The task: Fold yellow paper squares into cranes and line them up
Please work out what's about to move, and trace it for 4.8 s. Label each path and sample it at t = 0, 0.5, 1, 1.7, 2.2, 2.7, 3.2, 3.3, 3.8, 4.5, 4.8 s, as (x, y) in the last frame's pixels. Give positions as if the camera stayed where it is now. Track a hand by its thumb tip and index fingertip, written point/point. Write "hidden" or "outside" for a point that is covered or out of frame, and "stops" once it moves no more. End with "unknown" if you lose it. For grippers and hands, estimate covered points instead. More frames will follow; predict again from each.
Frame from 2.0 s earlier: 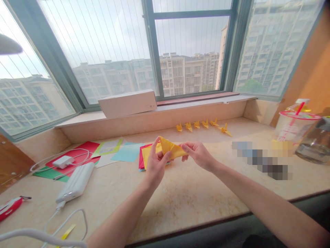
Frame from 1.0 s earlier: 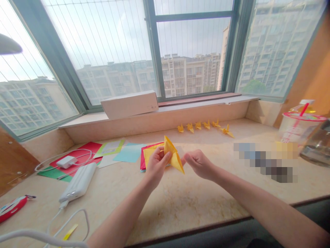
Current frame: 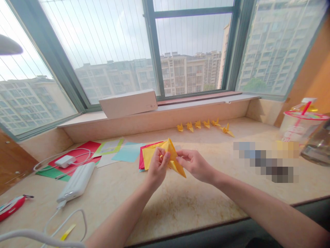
partly folded yellow origami paper: (173, 156) (178, 147) (173, 153) (173, 153) (175, 153) (176, 153) (177, 154) (176, 155) (169, 155) (174, 158) (177, 158)
left hand: (170, 153)/(165, 158) (168, 153)/(171, 150) (173, 156)/(172, 158) (176, 157)/(177, 155) (178, 158)/(177, 155) (178, 158)/(178, 154) (175, 158)/(177, 153) (174, 159)/(177, 152) (172, 159)/(170, 147) (172, 159)/(171, 147) (169, 156)/(174, 146)
right hand: (175, 160)/(168, 157) (181, 148)/(178, 147) (177, 155)/(171, 154) (177, 155)/(173, 151) (177, 155)/(177, 146) (178, 154)/(177, 145) (179, 155)/(177, 145) (179, 155)/(177, 145) (175, 163)/(170, 151) (181, 157)/(172, 154) (183, 155)/(174, 153)

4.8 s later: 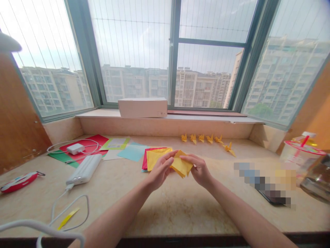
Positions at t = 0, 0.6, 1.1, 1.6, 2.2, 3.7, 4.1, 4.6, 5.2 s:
partly folded yellow origami paper: (181, 164) (176, 159) (172, 158) (172, 158) (177, 158) (183, 152) (183, 154) (183, 156) (182, 157)
left hand: (175, 159)/(179, 152) (177, 159)/(176, 156) (174, 156)/(174, 153) (175, 157)/(173, 155) (177, 159)/(177, 156) (180, 162)/(176, 156) (177, 160)/(173, 152) (180, 165)/(179, 163) (179, 163)/(175, 162)
right hand: (187, 163)/(178, 159) (182, 160)/(178, 154) (184, 164)/(176, 158) (182, 165)/(177, 161) (184, 160)/(182, 161) (185, 159)/(182, 156) (185, 161)/(181, 159) (186, 163)/(184, 163) (186, 164)/(184, 165)

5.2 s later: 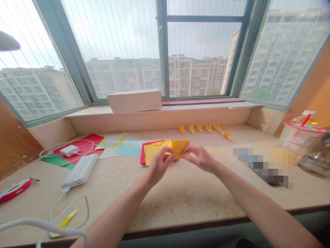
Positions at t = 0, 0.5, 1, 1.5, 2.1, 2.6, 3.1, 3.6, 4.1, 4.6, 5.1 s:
left hand: (176, 156)/(173, 155) (176, 162)/(177, 159) (173, 160)/(177, 159) (173, 160)/(178, 158) (173, 160)/(176, 160) (175, 159)/(173, 161) (175, 160)/(177, 156) (174, 156)/(175, 155) (175, 153)/(173, 154) (176, 152)/(171, 145) (173, 149)/(172, 151)
right hand: (183, 156)/(181, 157) (184, 157)/(181, 158) (183, 155)/(182, 156) (183, 153)/(181, 155) (182, 154)/(182, 156) (182, 154)/(181, 156) (183, 150)/(182, 151) (183, 150)/(180, 151) (182, 150)/(182, 149) (183, 149)/(187, 139) (181, 153)/(183, 147)

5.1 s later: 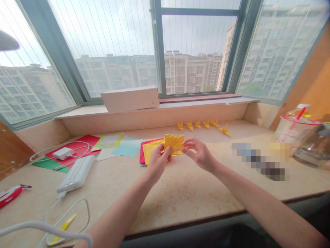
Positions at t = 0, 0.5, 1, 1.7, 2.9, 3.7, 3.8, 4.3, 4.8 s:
partly folded yellow origami paper: (174, 144) (175, 146) (175, 146) (176, 147) (182, 154) (182, 151) stops
left hand: (172, 146)/(172, 148) (173, 148)/(172, 153) (171, 148)/(173, 150) (174, 149)/(174, 153) (176, 152)/(179, 144) (177, 154)/(178, 150) (177, 153)/(177, 147) (175, 152)/(177, 147) (175, 150)/(177, 149)
right hand: (182, 150)/(183, 144) (182, 150)/(181, 146) (183, 149)/(181, 147) (182, 148)/(184, 134) (183, 155)/(181, 156) (183, 150)/(181, 148) (184, 149)/(181, 145) stops

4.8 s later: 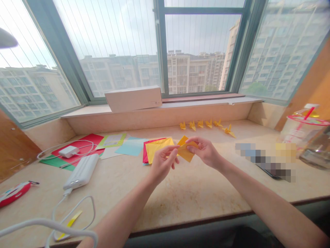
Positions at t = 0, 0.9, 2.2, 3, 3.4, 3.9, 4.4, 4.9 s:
partly folded yellow origami paper: (186, 149) (183, 143) (183, 144) (183, 147) (182, 148) (181, 149) (176, 149) (173, 150)
right hand: (188, 148)/(186, 144) (189, 150)/(189, 141) (185, 147)/(190, 147) (186, 145)/(190, 136) (185, 146)/(188, 135) (184, 147)/(186, 147) (183, 149)/(182, 148) (182, 154)/(176, 150)

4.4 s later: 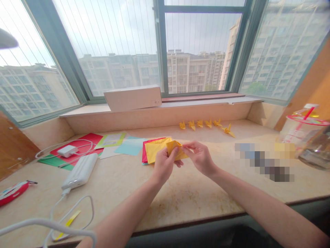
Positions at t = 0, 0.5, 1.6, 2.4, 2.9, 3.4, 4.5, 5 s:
left hand: (180, 147)/(180, 153) (177, 146)/(179, 153) (178, 146)/(177, 155) (173, 144)/(177, 152) (175, 145)/(180, 154) (175, 146)/(180, 154) (178, 147)/(180, 152) (174, 145)/(179, 151)
right hand: (183, 148)/(181, 148) (181, 154)/(175, 149) (179, 153)/(177, 145) (184, 151)/(178, 149) (179, 159)/(174, 158) (179, 159)/(179, 159) (177, 159)/(176, 157) (181, 154)/(179, 154)

